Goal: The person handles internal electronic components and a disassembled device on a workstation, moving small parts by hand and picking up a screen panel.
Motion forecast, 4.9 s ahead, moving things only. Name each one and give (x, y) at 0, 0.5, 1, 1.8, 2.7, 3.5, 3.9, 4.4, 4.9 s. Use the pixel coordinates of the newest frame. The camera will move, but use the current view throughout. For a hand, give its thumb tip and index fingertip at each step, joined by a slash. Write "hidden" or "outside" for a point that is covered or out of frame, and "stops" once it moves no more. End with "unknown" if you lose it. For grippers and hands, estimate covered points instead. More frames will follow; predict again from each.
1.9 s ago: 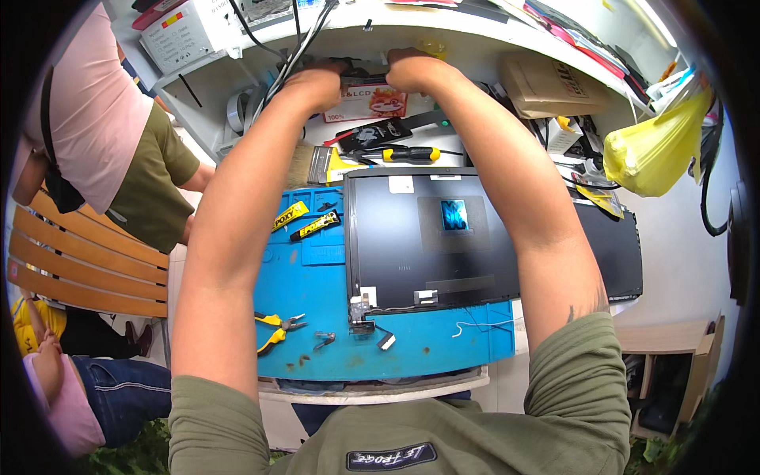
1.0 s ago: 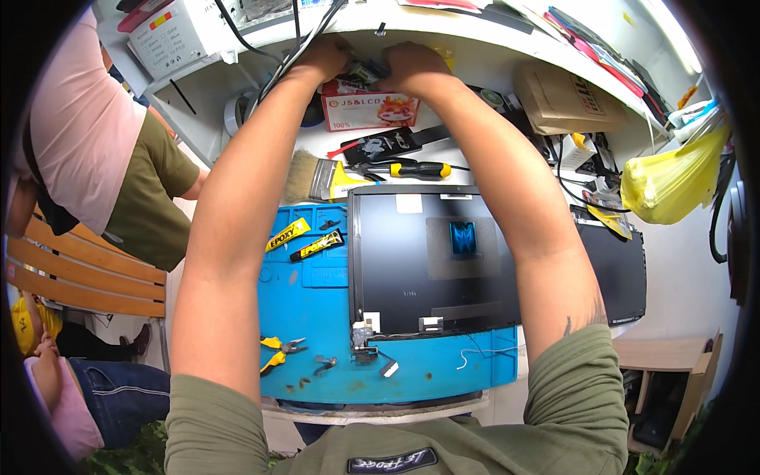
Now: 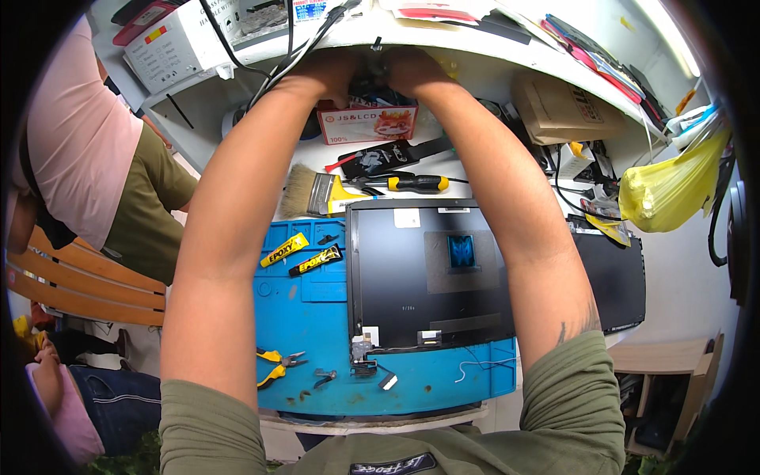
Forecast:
red and white cardboard box: (368, 122) (368, 122) (368, 122) (368, 122) (374, 128) (359, 126) (357, 131) stops
bunch of tools and packets: (369, 88) (362, 85) hidden hidden (349, 70) (366, 81) (373, 89) (393, 96) (402, 101)
left hand: (339, 105)/(360, 80) (339, 92)/(357, 70) (355, 92)/(367, 66) (338, 87)/(334, 58) (333, 127)/(344, 111) (331, 161)/(345, 142) (323, 175)/(338, 163) (328, 178)/(335, 172) (328, 185)/(336, 181)
right hand: (378, 81)/(380, 64) (379, 95)/(369, 68) (378, 95)/(373, 73) (357, 69)/(368, 59) (366, 101)/(378, 72) (377, 109)/(388, 82) (383, 118)/(391, 91) (392, 124)/(395, 101) (396, 127)/(398, 103)

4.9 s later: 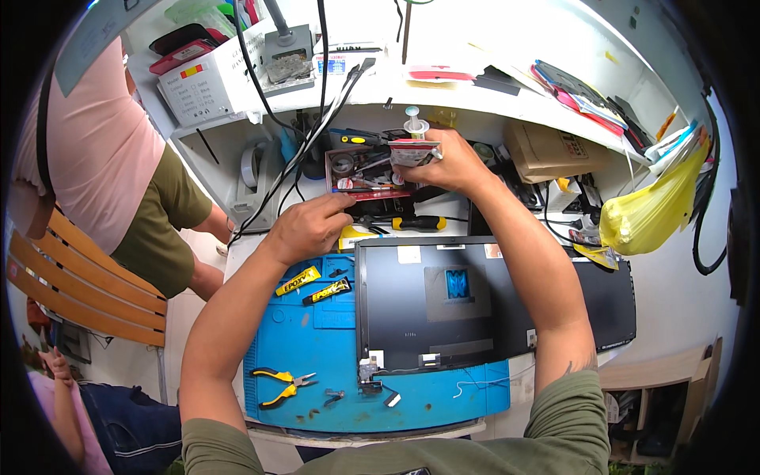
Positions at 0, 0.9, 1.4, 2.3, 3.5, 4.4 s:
red and white cardboard box: (366, 177) (385, 181) (376, 185) stops
bunch of tools and packets: (407, 148) (398, 139) (389, 138) (382, 126) (364, 147) (364, 147)
thin metal hand tool: hidden hidden hidden (361, 153) (329, 223) hidden
left hand: (339, 224)/(347, 220) (376, 185)/(371, 186) (384, 180)/(378, 179) (388, 163)/(377, 154) (337, 232)/(331, 220) (338, 209)/(335, 194)
right hand: (401, 173)/(403, 151) (395, 165)/(397, 141) (394, 162)/(395, 135) (388, 155)/(397, 127) (462, 387)/(466, 369) (464, 353)/(468, 338)

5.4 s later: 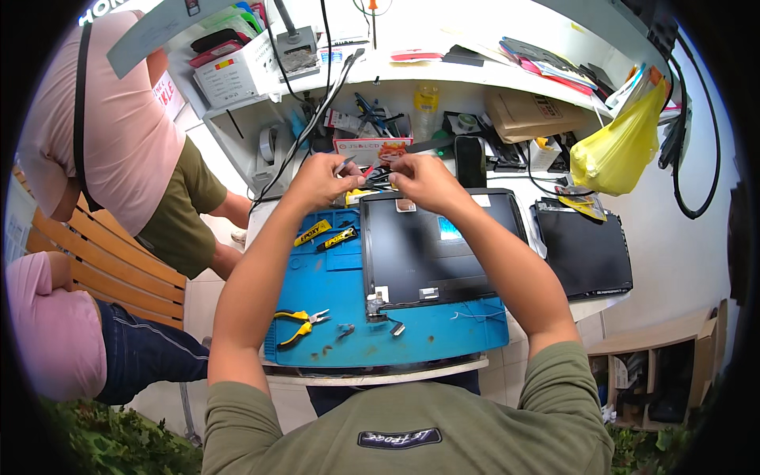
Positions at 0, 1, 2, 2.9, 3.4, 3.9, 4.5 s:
thin metal hand tool: (343, 165) (295, 261) (305, 270) (306, 263) (315, 257) (314, 265) (318, 265)
red plastic pry tool: (370, 172) (339, 273) (323, 265) (329, 257) stops
left hand: (362, 181)/(355, 178) (297, 270)/(296, 260) (304, 277)/(310, 265) (303, 270)/(307, 258) (316, 266)/(321, 255) (319, 270)/(317, 264) (319, 269)/(316, 263)
right hand: (391, 181)/(392, 175) (338, 281)/(334, 283) (321, 268)/(323, 272) (331, 263)/(330, 264) (336, 259)/(334, 261) stops

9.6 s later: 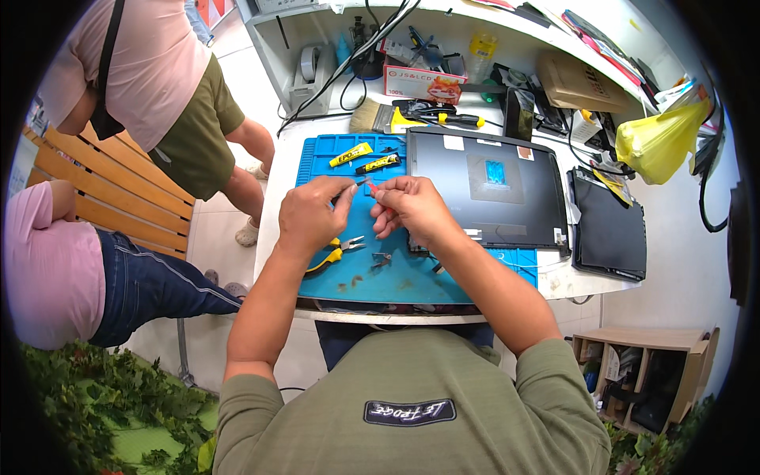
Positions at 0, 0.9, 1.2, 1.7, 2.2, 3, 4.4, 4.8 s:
thin metal hand tool: (356, 185) (339, 189) (346, 192) (339, 186) (348, 188) (345, 180) (342, 189) (343, 190)
red plastic pry tool: (373, 188) (362, 194) (366, 206) (382, 188) (384, 188) (380, 187) (357, 195) (358, 196)
left hand: (354, 189)/(353, 184) (339, 191)/(334, 189) (338, 196)/(343, 189) (338, 192)/(344, 187) (342, 192)/(347, 187) (343, 190)/(346, 185) (339, 196)/(342, 192) (338, 194)/(341, 191)
right hand: (375, 189)/(374, 196) (363, 197)/(364, 210) (368, 209)/(375, 221) (384, 193)/(388, 200) (388, 191)/(390, 202) (383, 194)/(385, 200) (358, 198)/(370, 212) (358, 198)/(373, 208)

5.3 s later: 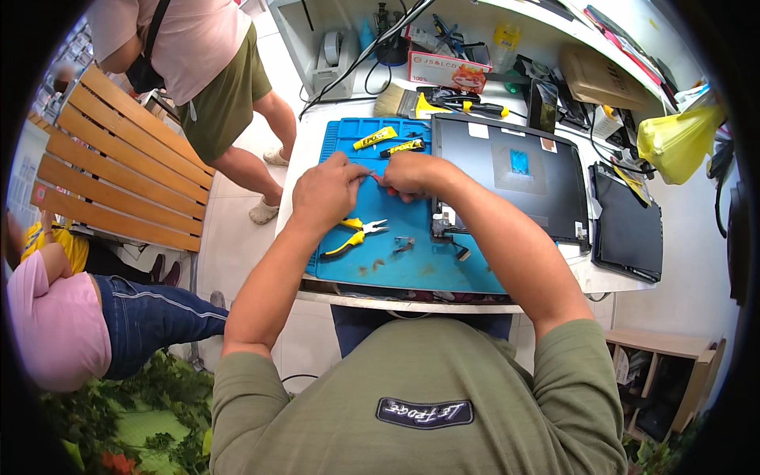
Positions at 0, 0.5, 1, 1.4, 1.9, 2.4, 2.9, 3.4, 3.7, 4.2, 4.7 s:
thin metal hand tool: (366, 175) (369, 175) (369, 175) (369, 175) (367, 171) (367, 171) (367, 170) (367, 168) (369, 172) (351, 170) (357, 181)
right hand: (381, 181)/(394, 196) (383, 181)/(394, 195) (384, 181)/(394, 192) (381, 180)/(393, 192) (384, 181)/(394, 193) (384, 181)/(392, 194) (383, 181)/(392, 197) (378, 179)/(394, 196) (380, 181)/(394, 196) (384, 179)/(392, 176) (378, 196)/(388, 193)

